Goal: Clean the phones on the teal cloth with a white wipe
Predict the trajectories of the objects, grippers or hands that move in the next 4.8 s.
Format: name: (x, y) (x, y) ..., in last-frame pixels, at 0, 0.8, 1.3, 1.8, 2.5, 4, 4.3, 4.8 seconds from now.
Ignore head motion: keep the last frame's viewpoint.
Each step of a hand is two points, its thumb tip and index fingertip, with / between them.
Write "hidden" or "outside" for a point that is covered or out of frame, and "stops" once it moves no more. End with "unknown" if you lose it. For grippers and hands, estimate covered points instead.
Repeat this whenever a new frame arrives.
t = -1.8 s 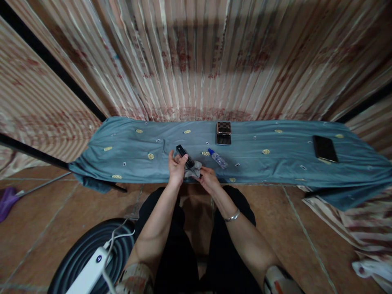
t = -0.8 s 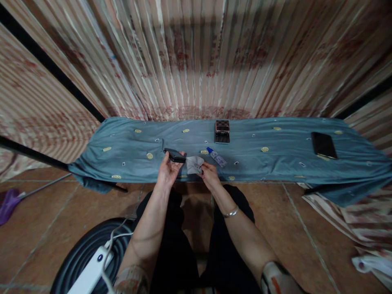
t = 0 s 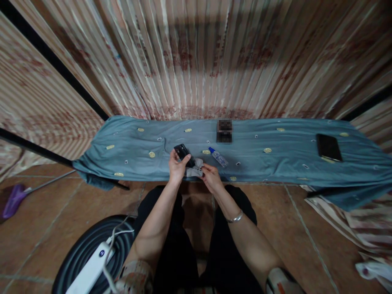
black flip phone: (184, 155) (189, 156) (189, 156) (192, 160) (194, 166) hidden (185, 158) (184, 151)
white wipe: (195, 169) (199, 171) (196, 174) (210, 156) (195, 156) (180, 156) (182, 148) (183, 153)
left hand: (190, 155)/(180, 149) (187, 155)/(183, 152) (183, 151)/(188, 151) (188, 156)/(190, 153) (196, 160)/(198, 154) unknown
right hand: (197, 166)/(195, 167) (198, 165)/(196, 165) (195, 168)/(194, 170) (212, 157)/(209, 153) (195, 163)/(196, 149) (179, 172)/(177, 154) (183, 157)/(180, 142) (182, 165)/(177, 152)

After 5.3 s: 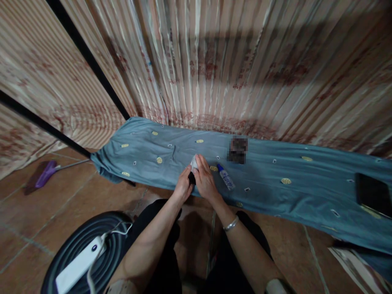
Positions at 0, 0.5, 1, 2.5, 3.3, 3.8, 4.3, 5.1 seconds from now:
black flip phone: (193, 174) (187, 167) (189, 157) (186, 158) (189, 164) (191, 167) (193, 164) (184, 160)
white wipe: (195, 162) (189, 165) (191, 166) (187, 159) (191, 158) (194, 162) (202, 160) (186, 168)
left hand: (191, 164)/(195, 161) (182, 164)/(189, 160) (185, 156)/(190, 153) (179, 154)/(187, 154) unknown
right hand: (195, 169)/(195, 154) (192, 170)/(191, 157) (192, 171)/(188, 162) (188, 173)/(181, 162) (188, 170)/(180, 162) (199, 164)/(192, 153) (204, 162)/(199, 155) (188, 172)/(188, 165)

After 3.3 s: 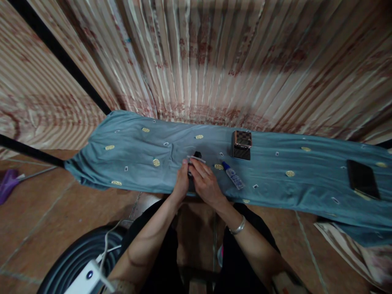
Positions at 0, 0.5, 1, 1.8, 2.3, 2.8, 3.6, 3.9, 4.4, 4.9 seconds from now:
black flip phone: (193, 166) (197, 170) (199, 167) (188, 162) (191, 161) (197, 160) (190, 159) (188, 159) (193, 162) (194, 162)
white wipe: (196, 159) (200, 164) (207, 160) (190, 171) (193, 167) (201, 165) (191, 169) (188, 172) (190, 174) (202, 175)
right hand: (194, 174)/(184, 165) (206, 166)/(197, 154) (210, 162)/(203, 154) (194, 176)/(192, 167) (194, 171)/(195, 163) (202, 169)/(204, 160) (198, 176)/(192, 164) (196, 179)/(188, 168) (196, 180)/(189, 168) (208, 180)/(204, 169)

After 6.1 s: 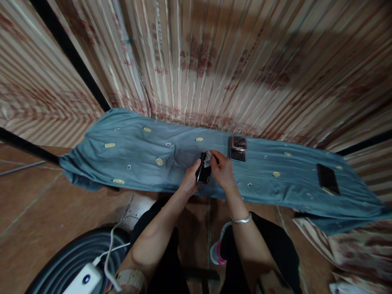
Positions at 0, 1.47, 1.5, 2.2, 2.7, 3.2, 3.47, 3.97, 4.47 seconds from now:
black flip phone: (204, 169) (198, 164) (197, 164) (204, 160) (209, 161) stops
white wipe: (208, 158) (200, 173) (199, 173) (226, 146) (218, 134) (206, 154) (208, 153) (207, 150) (204, 151)
right hand: (212, 156)/(205, 152) (204, 178)/(199, 167) (204, 178)/(199, 167) (228, 149)/(224, 141) (215, 143)/(219, 128) (204, 170)/(204, 154) (208, 168)/(206, 152) (207, 162)/(206, 147) (203, 165)/(201, 149)

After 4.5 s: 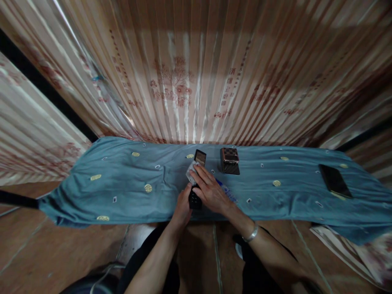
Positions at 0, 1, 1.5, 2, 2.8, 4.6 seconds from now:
white wipe: (192, 172) (206, 166) (195, 178) (195, 180) (190, 183) (193, 183)
right hand: (194, 188)/(188, 170) (207, 178)/(208, 160) (197, 191)/(195, 173) (194, 195)/(193, 174) (191, 200)/(187, 181) (193, 200)/(189, 180)

